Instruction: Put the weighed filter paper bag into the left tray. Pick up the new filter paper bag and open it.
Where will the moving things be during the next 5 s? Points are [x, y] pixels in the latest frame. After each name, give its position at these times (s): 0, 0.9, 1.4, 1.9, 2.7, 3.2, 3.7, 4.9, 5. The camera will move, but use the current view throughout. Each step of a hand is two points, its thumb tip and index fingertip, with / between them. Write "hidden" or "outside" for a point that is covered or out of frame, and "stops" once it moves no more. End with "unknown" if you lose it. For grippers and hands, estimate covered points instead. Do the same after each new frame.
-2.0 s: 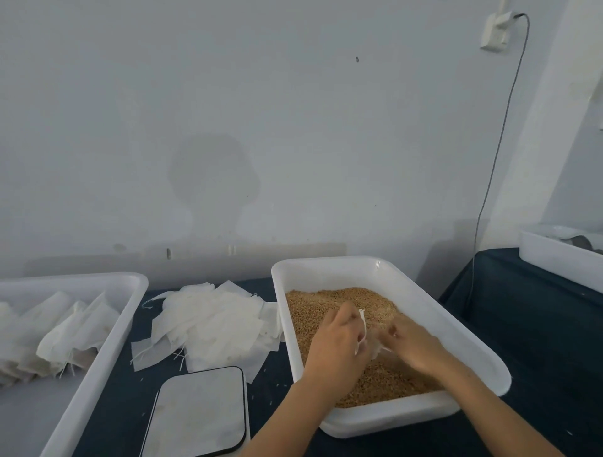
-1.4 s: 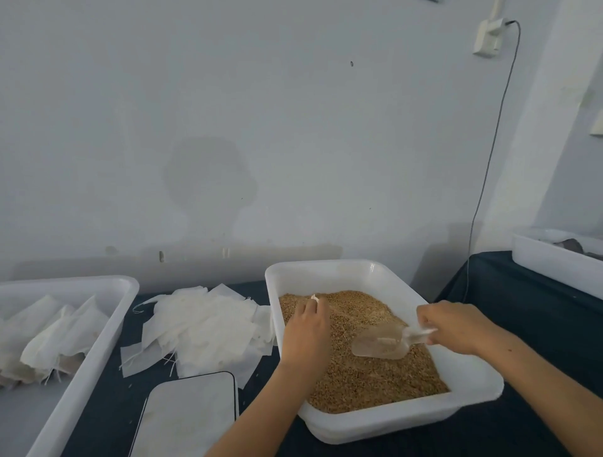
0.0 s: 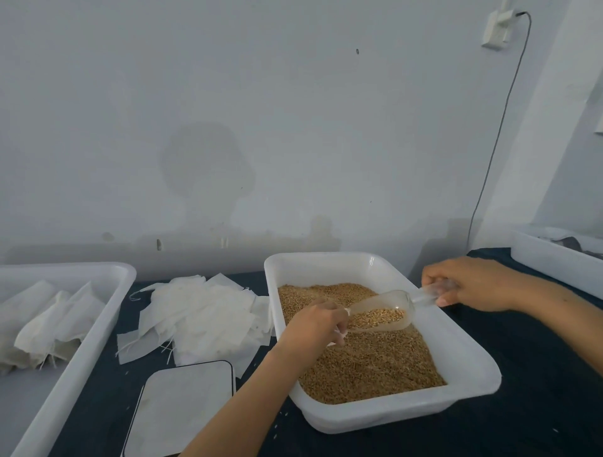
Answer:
clear plastic scoop: [394, 308] [381, 345] [383, 352] [403, 310] [396, 316] [358, 349] [360, 362] stops
white filter paper bag: [337, 330] [318, 326] [319, 318] [320, 331] [327, 341] [293, 293] [215, 329] [188, 383] [188, 383]
left hand: [346, 330]/[344, 320] [311, 303]/[315, 301] [308, 295]/[310, 299] [326, 314]/[325, 317] [326, 316]/[325, 320] [275, 265]/[275, 274] [200, 298]/[197, 305] [155, 353]/[150, 340] [156, 355]/[152, 342]
right hand: [432, 302]/[431, 298] [414, 331]/[404, 326] [422, 355]/[418, 348] [451, 320]/[447, 316] [440, 325]/[441, 326] [378, 353]/[382, 347] [216, 323]/[223, 328] [242, 345]/[229, 331] [242, 345]/[230, 331]

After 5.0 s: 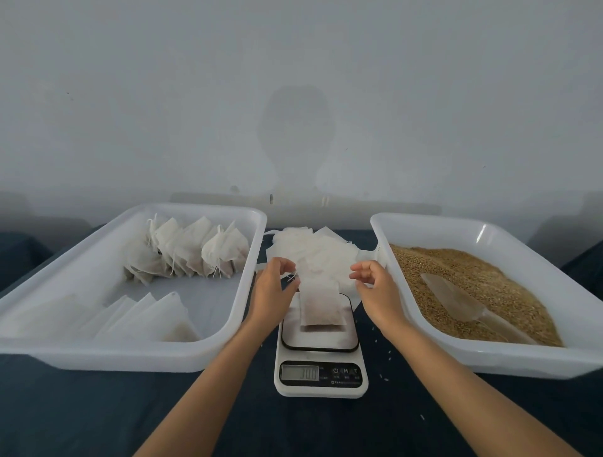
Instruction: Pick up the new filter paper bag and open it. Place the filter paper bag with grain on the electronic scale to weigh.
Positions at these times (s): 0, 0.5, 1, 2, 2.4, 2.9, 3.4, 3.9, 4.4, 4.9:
white filter paper bag: [320, 303] [323, 302] [332, 290] [483, 286] [485, 289] [467, 294] [381, 267] [326, 300] stops
left hand: [296, 278]/[293, 268] [307, 279]/[307, 271] [344, 259]/[340, 265] [449, 270]/[444, 279] [452, 266]/[449, 273] [473, 263]/[473, 265] [373, 243]/[361, 249] [308, 279]/[303, 265] [282, 271]/[286, 258] [288, 276]/[296, 269]
right hand: [361, 283]/[352, 269] [334, 281]/[338, 272] [342, 269]/[351, 256] [482, 291]/[483, 274] [482, 295]/[486, 284] [459, 276]/[460, 275] [385, 241]/[378, 243] [337, 274]/[328, 271] [367, 265]/[356, 255] [360, 274]/[350, 266]

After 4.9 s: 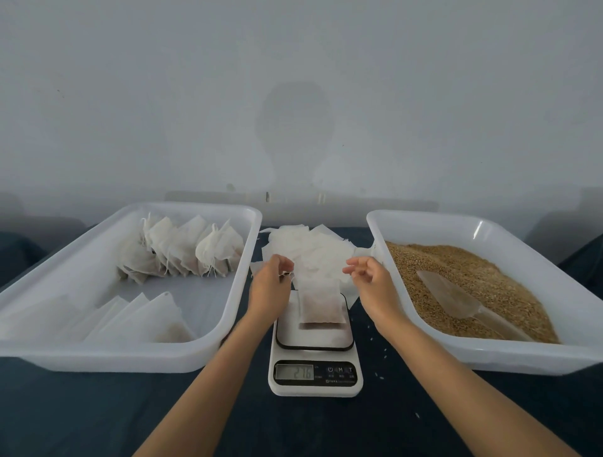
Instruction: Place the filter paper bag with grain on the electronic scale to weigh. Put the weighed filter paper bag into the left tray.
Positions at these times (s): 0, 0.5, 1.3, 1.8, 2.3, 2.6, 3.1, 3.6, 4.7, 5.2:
white filter paper bag: [321, 302] [323, 297] [177, 316] [170, 322] stops
white filter paper bag: hidden hidden hidden hidden [325, 267] [325, 267] [375, 244] [462, 291] [460, 288] [457, 286]
left hand: [283, 274]/[291, 266] [326, 275]/[313, 265] [178, 309]/[169, 306] [196, 276]/[189, 266] [263, 257]/[263, 248] [264, 261]/[265, 251] [359, 218]/[356, 223] [463, 264]/[458, 275] [462, 267]/[469, 279] [466, 265]/[468, 274]
right hand: [355, 271]/[345, 263] [326, 271]/[330, 256] [209, 298]/[190, 310] [231, 261]/[205, 264] [328, 273]/[329, 261] [343, 254]/[337, 260] [382, 223]/[387, 229] [459, 261]/[458, 275] [462, 267]/[459, 279] [463, 267]/[452, 274]

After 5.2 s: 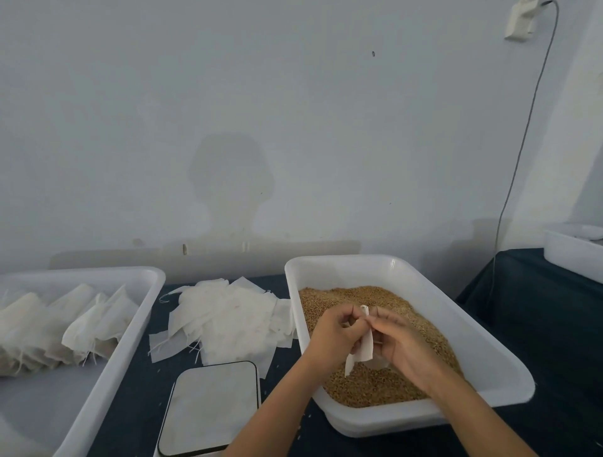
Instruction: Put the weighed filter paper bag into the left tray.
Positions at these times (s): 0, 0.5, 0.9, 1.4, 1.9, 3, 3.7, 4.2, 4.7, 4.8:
clear plastic scoop: [379, 360] [379, 360] [379, 360] [379, 360] [408, 340] [422, 323] [405, 303] [410, 306] [381, 345] [382, 347]
white filter paper bag: [361, 343] [368, 337] [368, 334] [358, 317] [346, 315] [351, 347] [351, 349] [347, 334] [346, 331] [348, 328]
left hand: [368, 318]/[369, 329] [374, 318]/[369, 324] [349, 318]/[353, 312] [361, 320]/[356, 320] [346, 316]/[351, 310] [354, 331]/[356, 327] [361, 331]/[359, 325] [339, 311]/[347, 303] [341, 306]/[343, 306] [339, 302]/[340, 306]
right hand: [364, 322]/[357, 329] [365, 322]/[361, 326] [377, 324]/[382, 326] [391, 322]/[391, 319] [432, 340]/[436, 333] [456, 336]/[455, 327] [434, 295]/[431, 286] [440, 317]/[447, 308] [394, 354]/[400, 333] [389, 346]/[394, 325]

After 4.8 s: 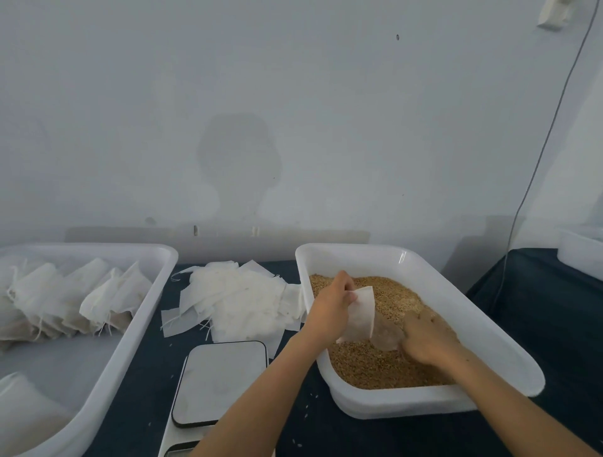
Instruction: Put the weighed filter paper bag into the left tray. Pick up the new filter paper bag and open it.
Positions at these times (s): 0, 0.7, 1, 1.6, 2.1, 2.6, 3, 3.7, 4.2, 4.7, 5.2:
white filter paper bag: [359, 315] [252, 319] [233, 355] [229, 360] [229, 360] [233, 357] [151, 311] [28, 422] [33, 415] stops
left hand: [351, 289]/[352, 293] [246, 312]/[236, 320] [226, 340]/[216, 343] [190, 326]/[186, 318] [193, 329]/[194, 322] [243, 343]/[225, 310] [158, 283]/[154, 293] [54, 405]/[53, 373] [110, 308]/[105, 303] [124, 312]/[124, 311] [120, 314]/[119, 313]
right hand: [398, 335]/[403, 315] [256, 310]/[259, 320] [238, 339]/[250, 354] [268, 324]/[263, 313] [272, 326]/[265, 316] [236, 322]/[236, 311] [166, 281]/[161, 270] [94, 364]/[49, 396] [240, 296]/[223, 290] [198, 294]/[201, 279] [208, 291]/[204, 296]

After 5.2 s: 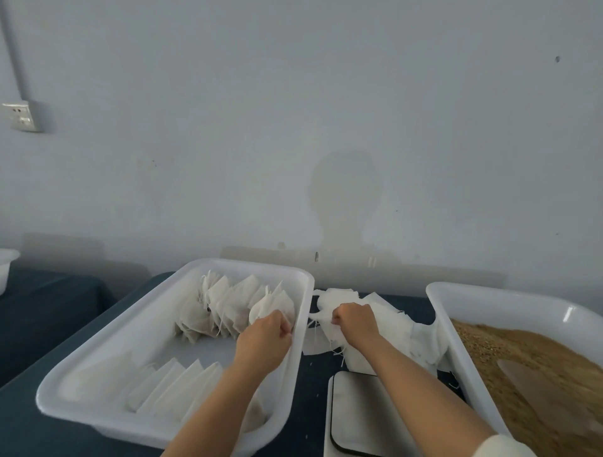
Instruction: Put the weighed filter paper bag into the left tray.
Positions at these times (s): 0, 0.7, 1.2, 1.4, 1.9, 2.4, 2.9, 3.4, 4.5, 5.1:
clear plastic scoop: [556, 407] [556, 407] [556, 407] [556, 407] [556, 407] [556, 407] [556, 407] [556, 407] [558, 388] outside
white filter paper bag: [334, 318] [396, 290] [494, 366] [538, 360] [559, 382] [568, 391] [566, 390] [576, 395] [548, 421] [547, 407]
left hand: [286, 328]/[286, 327] [364, 289]/[351, 275] [472, 339]/[463, 344] [530, 351]/[529, 356] [545, 359]/[545, 373] [562, 366]/[546, 380] [535, 374]/[533, 367] [561, 397]/[549, 391] [548, 398]/[556, 390] [536, 386]/[536, 380]
right hand: [343, 317]/[337, 322] [404, 265]/[413, 282] [498, 334]/[506, 339] [530, 346]/[523, 361] [543, 360]/[520, 376] [552, 357]/[530, 378] [546, 379]/[552, 400] [563, 379]/[562, 401] [586, 395]/[592, 396] outside

